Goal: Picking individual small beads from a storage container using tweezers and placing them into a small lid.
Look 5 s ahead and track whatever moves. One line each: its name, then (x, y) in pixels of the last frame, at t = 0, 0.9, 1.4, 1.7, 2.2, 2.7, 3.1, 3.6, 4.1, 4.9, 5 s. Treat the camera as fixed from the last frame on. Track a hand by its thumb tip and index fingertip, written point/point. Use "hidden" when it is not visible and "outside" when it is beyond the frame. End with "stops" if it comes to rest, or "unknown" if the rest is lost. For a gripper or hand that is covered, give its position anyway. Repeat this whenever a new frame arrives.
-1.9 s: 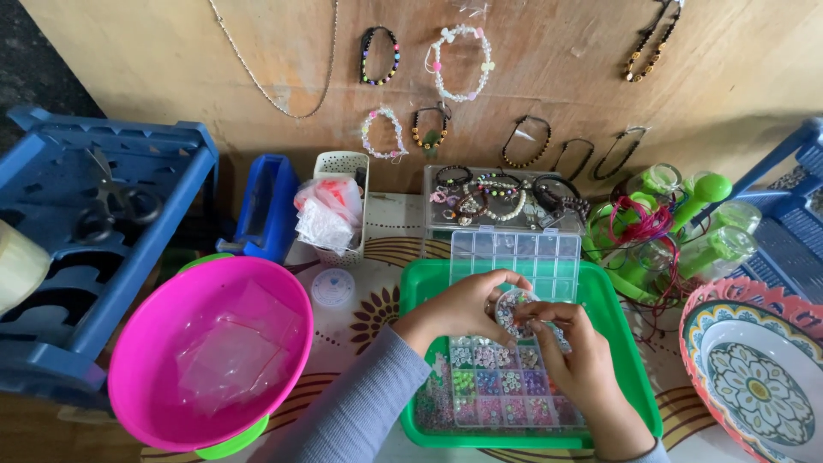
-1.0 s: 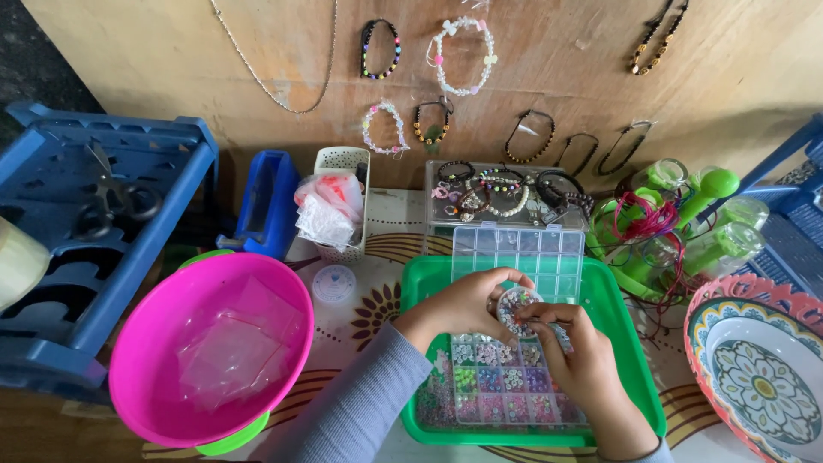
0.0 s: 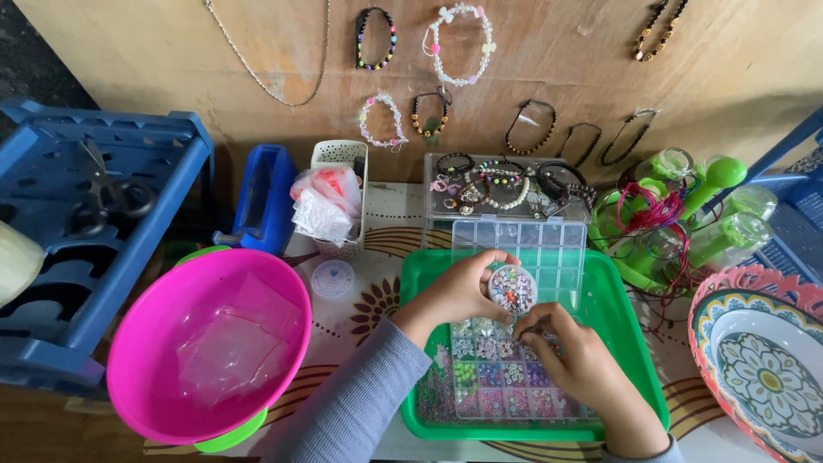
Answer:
small round clear container of mixed beads: (512, 289) (518, 297) (518, 308) (519, 308) (511, 286) (521, 303) (518, 315) (518, 311) stops
metal tweezers: (534, 328) (557, 312) (544, 315) (544, 315) (535, 330) (568, 314) (550, 317) (558, 317) (568, 311) (614, 304) (587, 305)
left hand: (512, 320)/(519, 266) (517, 333)/(528, 280) (516, 344)/(535, 290) (516, 342)/(535, 292) (512, 316)/(515, 262) (517, 338)/(532, 285) (513, 350)/(536, 299) (513, 345)/(534, 294) stops
right hand: (530, 336)/(524, 326) (552, 319)/(559, 309) (530, 324)/(535, 307) (531, 323)/(539, 312) (528, 343)/(528, 332) (555, 321)/(571, 310) (536, 326)/(548, 306) (548, 327)/(565, 316) (552, 321)/(572, 310) (596, 313)/(620, 296) (572, 318)/(591, 296)

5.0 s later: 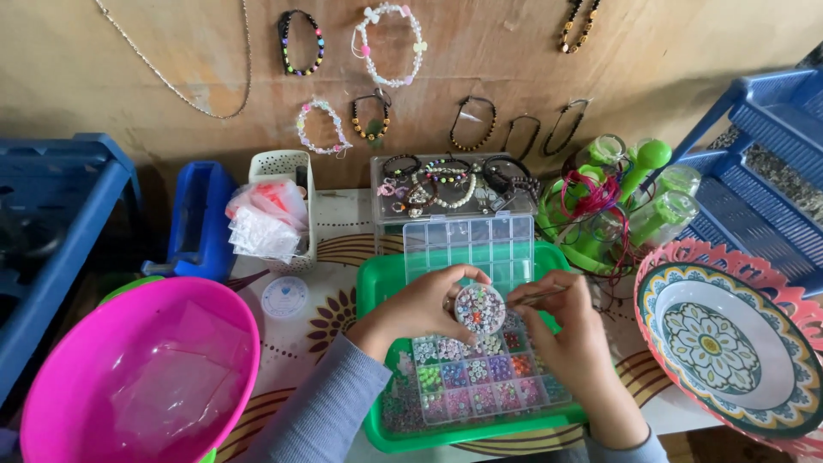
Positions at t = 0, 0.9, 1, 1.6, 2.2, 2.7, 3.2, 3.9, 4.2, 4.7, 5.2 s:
small round clear container of mixed beads: (478, 309) (473, 303) (471, 297) (462, 275) (474, 302) (469, 310) (473, 307) (475, 303) (476, 306) stops
metal tweezers: (538, 297) (536, 297) (541, 298) (492, 327) (530, 291) (494, 296) (529, 327) (507, 348) (530, 312) (497, 306) (504, 307)
left hand: (476, 343)/(488, 289) (473, 339)/(482, 283) (471, 330)/(477, 276) (470, 307)/(463, 252) (472, 337)/(484, 280) (472, 342)/(485, 287) (469, 343)/(483, 286) (472, 339)/(482, 282) (471, 341)/(484, 287) stops
right hand: (525, 311)/(541, 287) (531, 305)/(546, 287) (536, 307)/(549, 289) (483, 341)/(489, 324) (512, 305)/(532, 290) (486, 305)/(489, 292) (528, 335)/(531, 311) (502, 357)/(508, 348) (520, 322)/(539, 311) (485, 316)/(493, 303) (494, 315)/(505, 306)

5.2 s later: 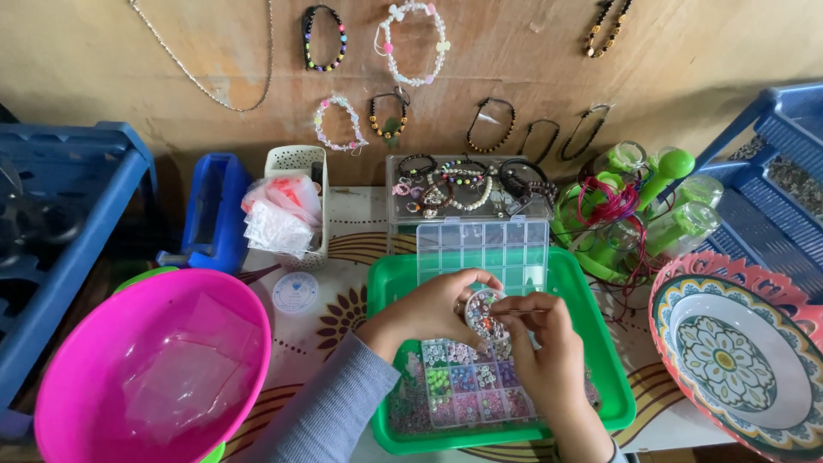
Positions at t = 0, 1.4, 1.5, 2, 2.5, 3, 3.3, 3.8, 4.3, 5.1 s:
metal tweezers: (519, 313) (570, 324) (597, 338) (589, 367) (588, 371) (491, 373) (531, 335) (516, 326) (551, 354) (521, 324)
right hand: (509, 319)/(520, 311) (567, 331)/(589, 326) (586, 345)/(606, 338) (581, 376)/(592, 368) (586, 381)/(596, 374) (490, 379)/(485, 372) (528, 341)/(537, 335) (512, 332)/(516, 322) (558, 364)/(553, 355) (518, 330)/(523, 319)

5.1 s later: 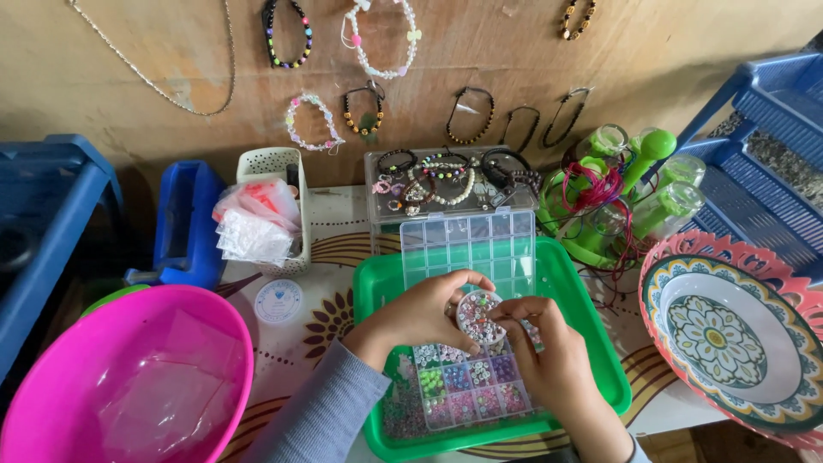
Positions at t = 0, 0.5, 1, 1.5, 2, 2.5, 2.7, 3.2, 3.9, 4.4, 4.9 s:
small round clear container of mixed beads: (480, 316) (482, 315) (481, 318) (481, 318) (481, 305) (474, 283) stops
metal tweezers: (512, 318) (556, 338) (509, 315) (508, 316) (573, 308) (542, 318) (495, 345) (470, 357) (455, 370) (457, 370) (535, 327)
left hand: (479, 352)/(495, 294) (479, 354)/(492, 296) (479, 353)/(494, 298) (478, 352)/(494, 297) (478, 342)/(491, 286) (477, 319)/(476, 260) stops
right hand: (510, 324)/(513, 312) (556, 350)/(557, 338) (505, 327)/(508, 315) (506, 326)/(509, 315) (565, 317)/(582, 309) (541, 328)/(546, 315) (494, 350)/(491, 341) (466, 365)/(466, 355) (453, 377)/(443, 371) (456, 380)/(448, 372) (534, 334)/(551, 327)

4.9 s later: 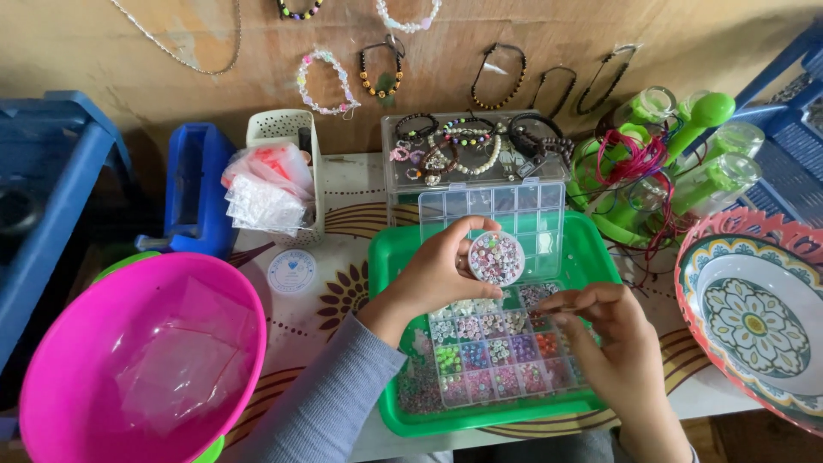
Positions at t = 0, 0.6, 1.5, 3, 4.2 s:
small round clear container of mixed beads: (495, 258) (496, 261) (494, 260) (499, 274) (494, 316)
metal tweezers: (561, 309) (533, 336) (534, 319) (603, 307) (535, 304)
left hand: (499, 295)/(499, 232) (499, 300)/(500, 236) (498, 298)/(498, 235) (499, 313)/(505, 249) (486, 350)/(513, 290)
right hand: (560, 316)/(579, 309) (531, 344)/(521, 325) (535, 324)/(527, 317) (579, 316)/(613, 293) (526, 314)/(523, 296)

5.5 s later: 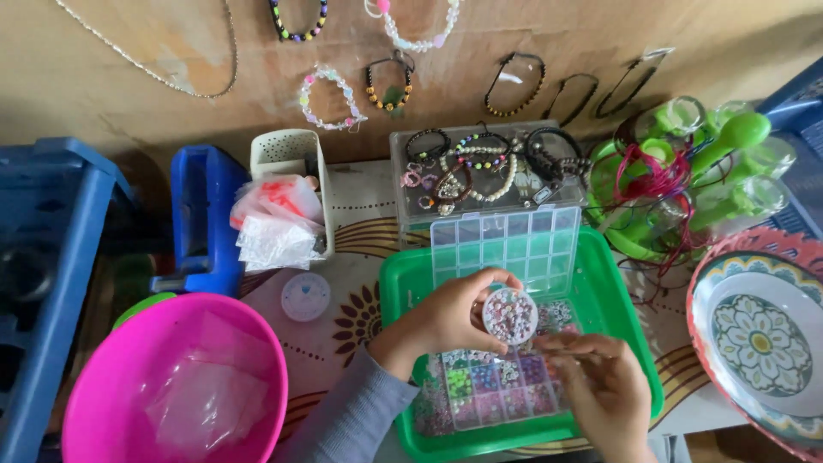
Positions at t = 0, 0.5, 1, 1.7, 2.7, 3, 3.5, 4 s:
small round clear container of mixed beads: (509, 316) (515, 321) (517, 323) (517, 324) (505, 292) (507, 295) (512, 308) (514, 313)
metal tweezers: (566, 352) (556, 315) (568, 321) (565, 322) (574, 351) (554, 364) (561, 305) (556, 311)
left hand: (505, 355)/(520, 296) (512, 357)/(528, 294) (513, 357)/(530, 298) (511, 361)/(530, 304) (510, 329)/(508, 269) (510, 331)/(513, 272) (513, 343)/(523, 286) (514, 345)/(527, 293)
right hand: (561, 359)/(573, 355) (547, 318)/(548, 311) (567, 323)/(565, 321) (554, 327)/(558, 313) (566, 357)/(570, 351) (544, 371)/(546, 362) (549, 317)/(548, 314) (548, 317)/(547, 316)

